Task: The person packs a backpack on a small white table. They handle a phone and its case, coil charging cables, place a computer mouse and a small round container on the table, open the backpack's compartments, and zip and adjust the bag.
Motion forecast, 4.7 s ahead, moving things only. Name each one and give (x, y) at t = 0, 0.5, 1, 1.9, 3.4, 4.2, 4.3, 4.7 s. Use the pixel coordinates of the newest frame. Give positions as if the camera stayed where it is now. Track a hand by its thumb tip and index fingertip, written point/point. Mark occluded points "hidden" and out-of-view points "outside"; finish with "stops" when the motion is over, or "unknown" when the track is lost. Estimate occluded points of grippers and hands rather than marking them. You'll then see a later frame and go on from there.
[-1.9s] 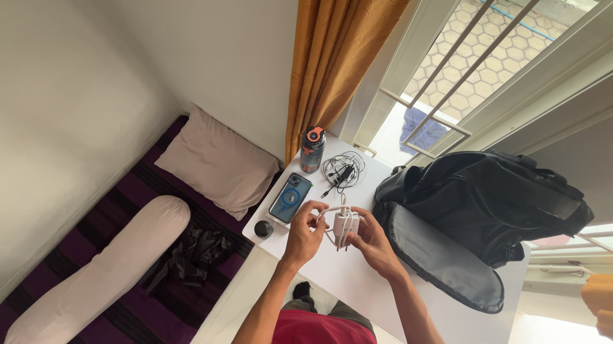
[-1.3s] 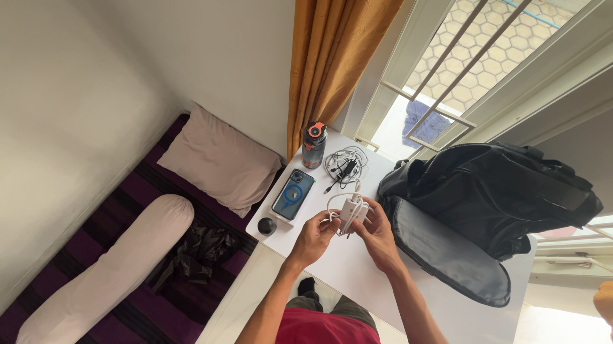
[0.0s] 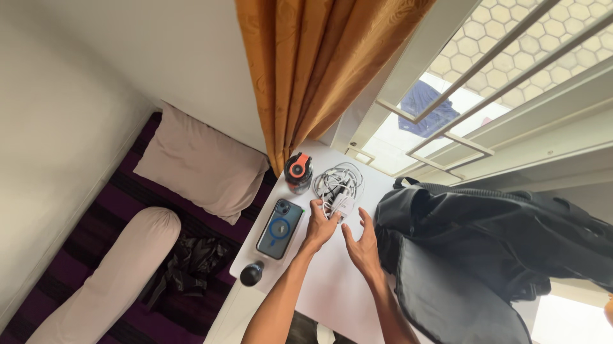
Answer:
left hand: (339, 214)/(323, 202) (340, 208)/(328, 190) (342, 217)/(330, 199) (313, 232)/(306, 211) (427, 288)/(413, 259) (441, 296)/(438, 260) (435, 297)/(440, 260) (423, 302)/(438, 266)
right hand: (343, 226)/(362, 209) (340, 221)/(356, 201) (341, 225)/(358, 205) (330, 236)/(343, 209) (435, 297)/(459, 256) (456, 307)/(475, 274) (450, 312)/(472, 278) (446, 314)/(468, 291)

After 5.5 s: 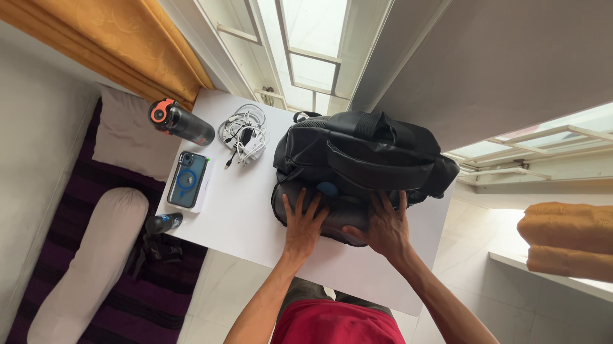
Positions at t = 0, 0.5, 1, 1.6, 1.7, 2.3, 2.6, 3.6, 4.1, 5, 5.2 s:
round gray hanging scale: hidden hidden hidden (349, 197) (350, 197) (353, 214) (347, 219) (269, 234) (233, 237) (218, 207) (222, 203)
black backpack: (356, 170) (352, 171) (347, 172) (344, 170) (344, 169) (346, 177) stops
left hand: (319, 226)/(326, 209) (337, 198)/(335, 197) (343, 195)/(343, 188) (341, 196)/(340, 190) (339, 198)/(340, 191) (337, 221)/(338, 207) (330, 226)/(330, 212) (253, 259)/(250, 245) (222, 250)/(218, 235) (220, 223)/(196, 206) (225, 216)/(203, 202)
right hand: (344, 230)/(375, 208) (346, 229)/(362, 204) (345, 236)/(359, 214) (348, 229)/(359, 205) (350, 228)/(361, 207) (365, 226)/(373, 205) (363, 227)/(364, 215) (292, 244)/(301, 219) (245, 243)/(243, 219) (238, 210)/(230, 187) (236, 216)/(234, 188)

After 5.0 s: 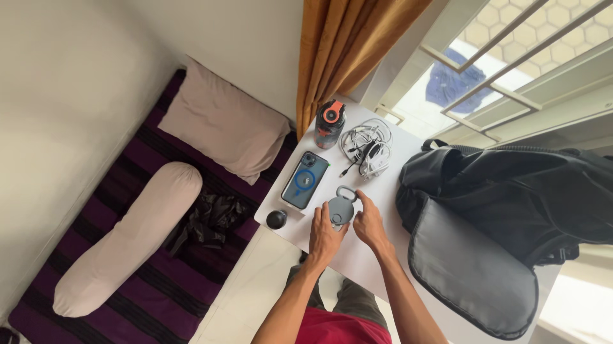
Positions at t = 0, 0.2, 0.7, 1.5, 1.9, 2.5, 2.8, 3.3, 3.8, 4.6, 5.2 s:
round gray hanging scale: (341, 207) (340, 203) (338, 197) (341, 187) stops
black backpack: (493, 215) (493, 215) (493, 215) (493, 215) (493, 215) (493, 215) (493, 215) (493, 215) (502, 209) (476, 206) (473, 206)
left hand: (348, 225)/(325, 201) (348, 219)/(324, 198) (346, 210)/(323, 191) (333, 217)/(330, 195) (351, 218)/(349, 194) (448, 250)/(439, 218) (475, 253)/(463, 221) (481, 245)/(466, 223) (478, 236)/(464, 216) (464, 221)/(446, 207) (461, 224)/(453, 206)
right hand: (362, 215)/(359, 191) (353, 220)/(357, 192) (351, 225)/(356, 198) (351, 231)/(359, 201) (362, 235)/(374, 204) (458, 263)/(487, 238) (477, 268)/(505, 244) (495, 257)/(504, 239) (484, 262)/(496, 240) (480, 261)/(490, 238) (480, 260)/(489, 237)

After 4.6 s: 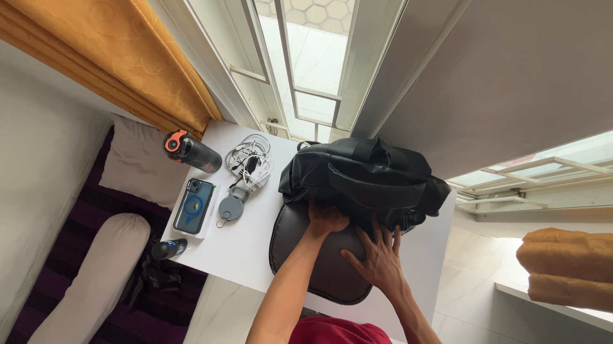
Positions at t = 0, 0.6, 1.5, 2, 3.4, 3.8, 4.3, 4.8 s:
round blue container with orange label: hidden hidden hidden (339, 209) (292, 241) (232, 247) (186, 256) (214, 251)
left hand: (348, 215)/(338, 205) (344, 219)/(343, 202) (346, 217)/(350, 210) (333, 221)/(348, 210) (280, 259)/(281, 244) (237, 266)/(225, 228) (195, 273)/(176, 241) (220, 266)/(203, 239)
right hand: (341, 253)/(358, 228) (342, 253)/(358, 228) (356, 238)/(370, 208) (367, 208)/(381, 185) (310, 254)/(302, 230) (257, 262)/(238, 243) (203, 274)/(195, 240) (232, 264)/(223, 239)

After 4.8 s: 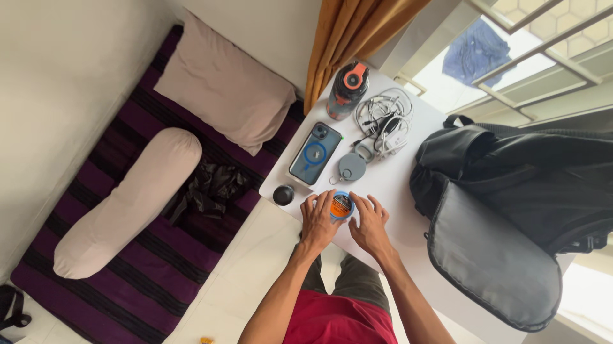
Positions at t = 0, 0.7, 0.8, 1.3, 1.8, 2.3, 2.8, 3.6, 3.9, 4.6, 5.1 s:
round blue container with orange label: (340, 205) (338, 193) (340, 200) stops
black backpack: (508, 194) (508, 194) (508, 194) (508, 194) (508, 194) (498, 189) (506, 200) (569, 206) (576, 206) (545, 197) (538, 205)
left hand: (345, 223)/(334, 190) (336, 215)/(331, 180) (336, 209)/(334, 178) (442, 208)/(448, 175) (554, 199)/(571, 152) (567, 146)/(548, 129) (572, 124)/(534, 134) (594, 140)/(575, 105) (533, 189)/(535, 163) (502, 254)/(491, 226) (492, 263)/(471, 230)
right hand: (354, 223)/(351, 195) (344, 216)/(352, 183) (349, 212)/(357, 181) (458, 220)/(495, 187) outside outside outside outside (606, 242)/outside (539, 244)/(550, 221) (537, 237)/(558, 213)

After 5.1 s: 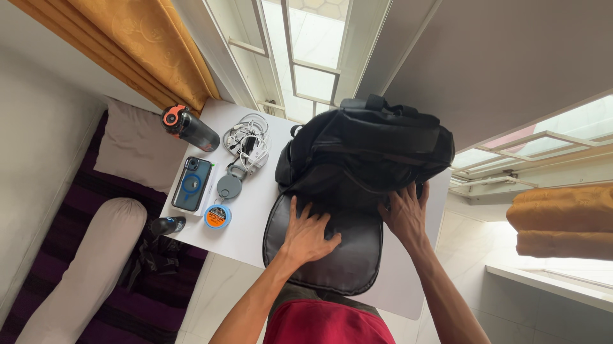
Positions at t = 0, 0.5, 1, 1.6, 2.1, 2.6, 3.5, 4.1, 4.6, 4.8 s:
black backpack: (356, 176) (354, 179) (350, 183) (339, 189) (340, 189) (345, 188) (346, 183) stops
left hand: (338, 237)/(324, 214) (344, 216)/(332, 200) (348, 210)/(333, 200) (361, 220)/(363, 191) (362, 216)/(361, 182) (347, 207)/(337, 181) (309, 221)/(303, 203) (361, 250)/(353, 220) (373, 255)/(363, 222) (375, 251)/(362, 218)
right hand: (379, 204)/(385, 178) (354, 220)/(363, 197) (344, 226)/(360, 206) (340, 233)/(358, 214) (341, 234)/(360, 211) (344, 234)/(363, 213) (344, 239)/(359, 209) (387, 238)/(392, 222) (384, 231)/(384, 217) (385, 227)/(383, 217)

